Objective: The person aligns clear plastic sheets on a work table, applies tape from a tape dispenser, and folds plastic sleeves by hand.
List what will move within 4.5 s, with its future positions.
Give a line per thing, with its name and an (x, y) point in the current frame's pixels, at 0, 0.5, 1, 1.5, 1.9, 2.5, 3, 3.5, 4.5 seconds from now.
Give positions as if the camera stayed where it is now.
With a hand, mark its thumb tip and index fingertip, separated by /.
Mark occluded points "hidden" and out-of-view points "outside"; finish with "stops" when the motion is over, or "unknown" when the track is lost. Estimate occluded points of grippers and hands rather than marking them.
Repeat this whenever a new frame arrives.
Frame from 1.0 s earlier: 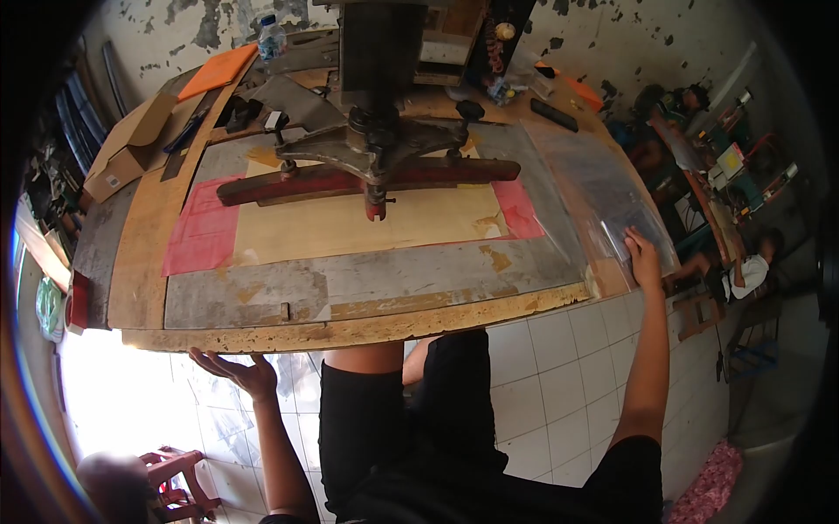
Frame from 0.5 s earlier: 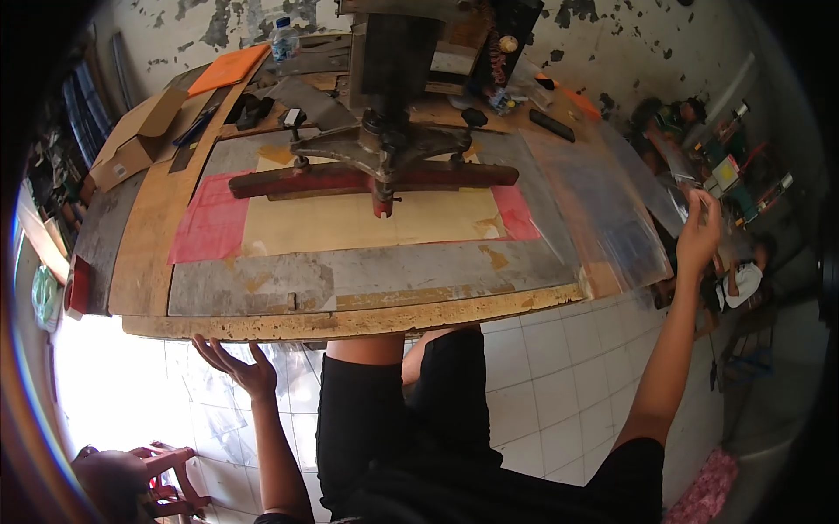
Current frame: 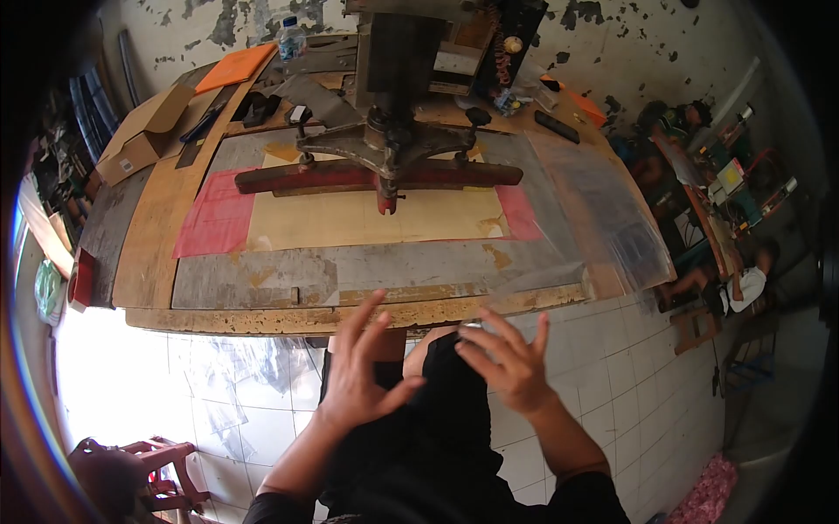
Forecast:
clear plastic sheet: (570, 243) (426, 330) (437, 380) (471, 381) (464, 389) (463, 400) (521, 402) (533, 378) (527, 349)
left hand: (417, 372)/(375, 308) (410, 304)/(416, 294) (200, 310)/(219, 272) (462, 410)/(462, 372) (454, 379)/(434, 349) (459, 393)/(456, 371) (431, 449)/(410, 405) (412, 385)/(410, 376) (390, 361)/(398, 369)
right hand: (472, 356)/(467, 348) (452, 375)/(488, 364) (590, 355)/(590, 348) (562, 364)/(570, 361) (538, 379)/(553, 378) (523, 367)/(531, 356) (737, 361)/(738, 350) (752, 347)/(759, 342) (713, 315)/(717, 304)

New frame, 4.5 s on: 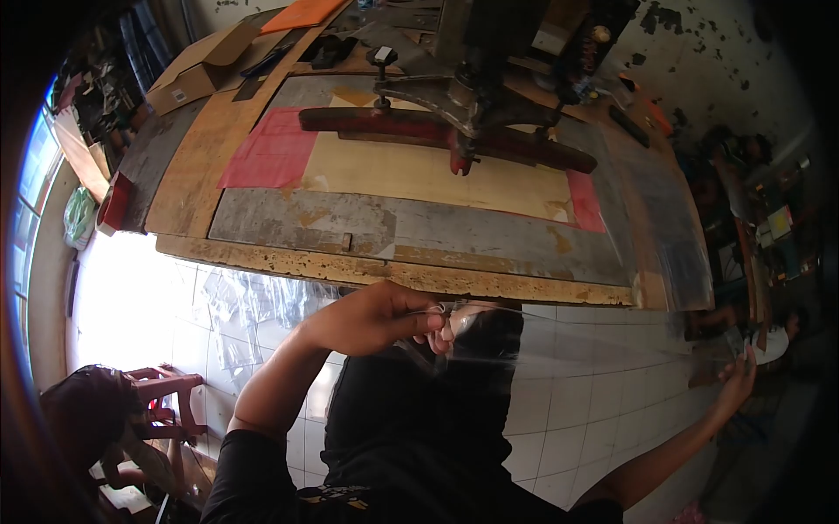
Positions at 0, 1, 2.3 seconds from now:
clear plastic sheet: (570, 343) (568, 359) (583, 426)
left hand: (441, 328)/(445, 338) (427, 326)/(467, 344) (437, 451)/(498, 440)
right hand: (742, 356)/(747, 346) (743, 360)/(743, 349) (769, 379)/(771, 366)

